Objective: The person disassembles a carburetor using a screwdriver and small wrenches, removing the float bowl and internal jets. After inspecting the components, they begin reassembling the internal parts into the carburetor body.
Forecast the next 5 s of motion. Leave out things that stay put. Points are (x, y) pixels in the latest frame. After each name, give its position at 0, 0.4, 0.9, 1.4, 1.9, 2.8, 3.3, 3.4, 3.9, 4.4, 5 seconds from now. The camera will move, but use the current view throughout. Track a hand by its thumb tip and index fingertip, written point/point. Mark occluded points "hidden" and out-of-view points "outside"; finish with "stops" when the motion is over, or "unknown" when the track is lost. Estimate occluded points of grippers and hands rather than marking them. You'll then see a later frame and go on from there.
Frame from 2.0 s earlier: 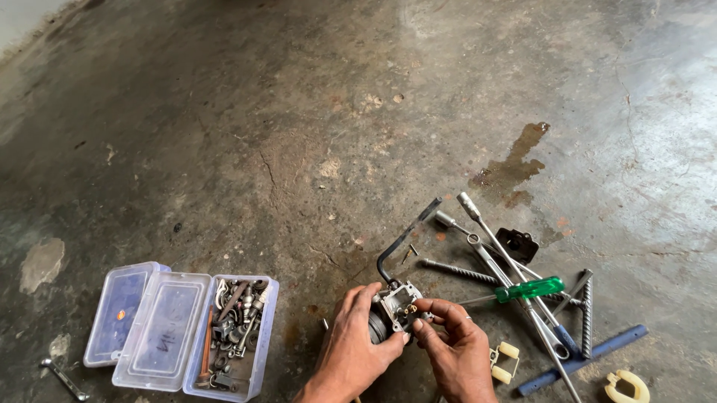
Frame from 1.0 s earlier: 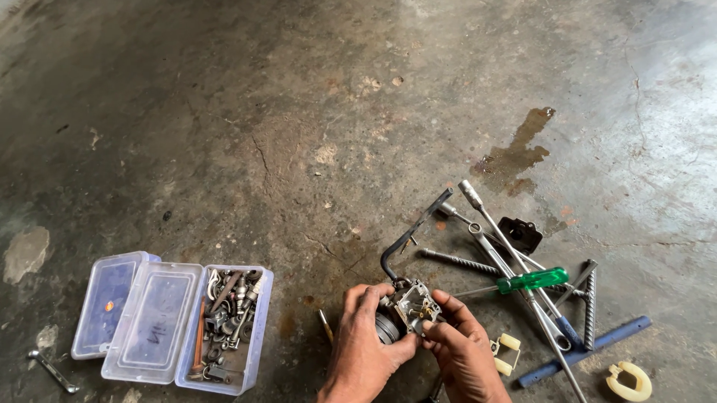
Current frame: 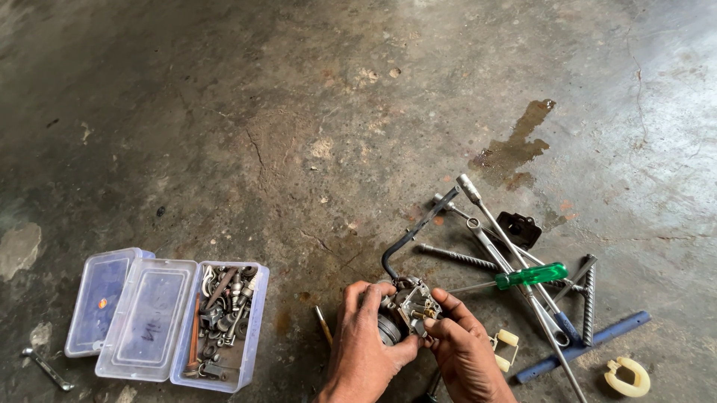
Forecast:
grey metal carburetor body with black hose: (411, 309) (410, 309) (401, 311) (392, 311) (388, 309) (387, 310) (390, 314) (384, 317) (384, 316) (447, 216) (450, 200)
left hand: (412, 339)/(389, 287) (414, 339)/(388, 286) (403, 341)/(378, 289) (393, 339)/(372, 291) (390, 335)/(368, 292) (389, 336)/(367, 291) (397, 346)/(365, 291) (390, 349)/(359, 292) (363, 318)/(348, 298) (472, 238)/(420, 200) (462, 224)/(427, 189)
right hand: (434, 323)/(432, 294) (434, 325)/(431, 294) (426, 334)/(422, 296) (419, 338)/(414, 296) (415, 339)/(409, 295) (414, 339)/(409, 297) (418, 338)/(410, 301) (419, 341)/(407, 304) (421, 324)/(415, 293) (472, 240)/(475, 206) (480, 222)/(477, 188)

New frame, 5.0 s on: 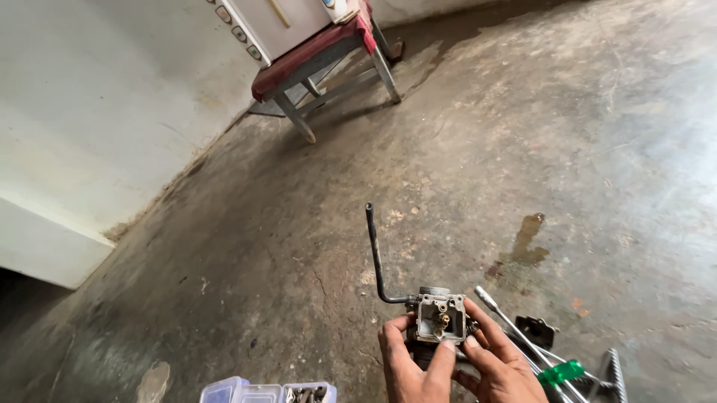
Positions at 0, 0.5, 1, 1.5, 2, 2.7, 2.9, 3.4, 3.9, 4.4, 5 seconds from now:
grey metal carburetor body with black hose: (439, 321) (434, 348) (434, 355) (421, 383) (431, 398) outside outside outside outside (387, 390) (374, 383)
left hand: (446, 344)/(416, 316) (431, 355)/(411, 346) (427, 354)/(411, 357) (385, 355)/(395, 373) (398, 364)/(445, 382) (393, 382)/(442, 397) (395, 394)/(436, 397) outside/(393, 396) outside/(389, 391) (353, 388)/(387, 366) (343, 384)/(362, 364)
right hand: (469, 337)/(466, 305) (461, 359)/(459, 329) (459, 364)/(456, 335) (451, 392)/(444, 361) outside/(447, 371) outside/(429, 384) outside/(432, 384) (566, 360)/(599, 339) (563, 360)/(589, 349) (554, 364)/(585, 349) (561, 368)/(589, 362)

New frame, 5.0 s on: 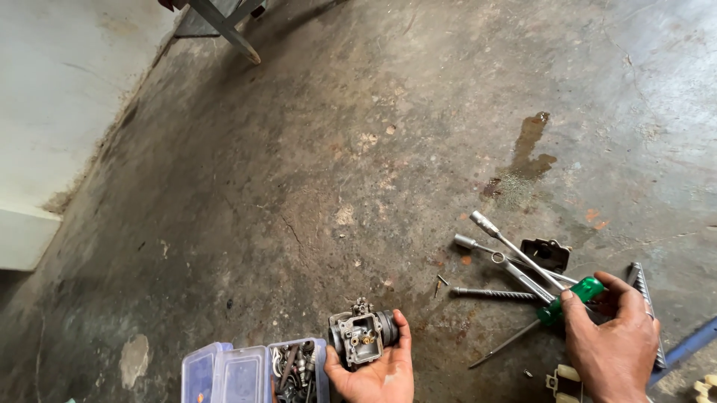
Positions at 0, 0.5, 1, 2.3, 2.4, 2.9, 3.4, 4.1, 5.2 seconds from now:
grey metal carburetor body with black hose: (362, 336) (364, 340) (370, 345) (406, 378) (413, 359) (412, 241) (404, 223) (389, 283) (393, 304)
left hand: (327, 343)/(347, 317) (328, 349)/(353, 321) (335, 353)/(352, 329) (382, 373)/(420, 347) (381, 358)/(419, 331) (378, 249)/(422, 227) (369, 230)/(417, 207) (354, 296)/(407, 262) (359, 319)/(420, 285)
right hand: (568, 295)/(600, 284) (570, 295)/(610, 290) (573, 296)/(598, 284) (443, 368)/(437, 356) (451, 347)/(444, 331) (453, 282)/(454, 241) (446, 286)/(448, 243) (446, 335)/(431, 299) (453, 361)/(430, 334)

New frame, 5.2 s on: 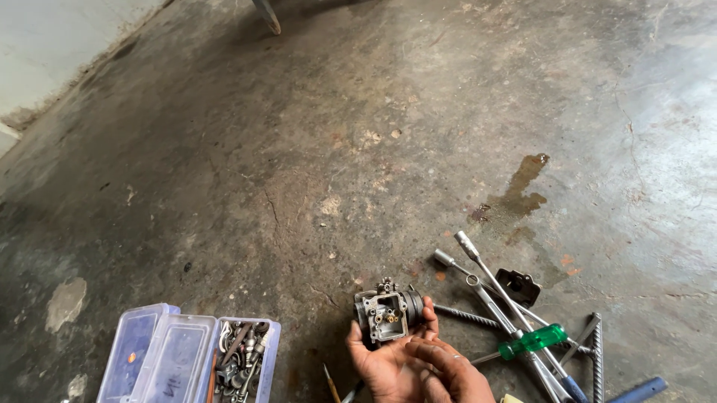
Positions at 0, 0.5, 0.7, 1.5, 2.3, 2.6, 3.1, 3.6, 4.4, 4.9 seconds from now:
right hand: (433, 381)/(414, 350) (433, 386)/(414, 354) (433, 387)/(413, 355) (433, 388)/(415, 360) (435, 390)/(413, 359) (435, 389)/(413, 358) (434, 394)/(414, 362) stops

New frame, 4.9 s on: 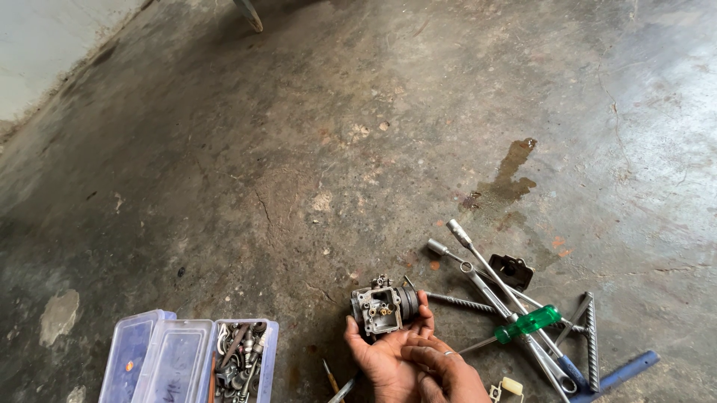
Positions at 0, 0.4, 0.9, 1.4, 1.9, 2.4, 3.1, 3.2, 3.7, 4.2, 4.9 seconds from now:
left hand: (346, 316)/(414, 297) (346, 316)/(414, 297) (346, 317)/(410, 296) (346, 316)/(408, 295) (345, 317)/(409, 295) (347, 317)/(412, 297) (345, 317)/(408, 296) (346, 317)/(409, 295) (346, 317)/(409, 295) (346, 317)/(408, 295) (348, 316)/(399, 292)
right hand: (430, 382)/(409, 355) (431, 384)/(408, 354) (430, 384)/(407, 353) (432, 385)/(408, 352) (431, 385)/(407, 352) (431, 384)/(406, 352) (429, 384)/(405, 352) (428, 383)/(405, 352) (428, 383)/(405, 353) (428, 383)/(404, 353) (515, 327)/(474, 337)

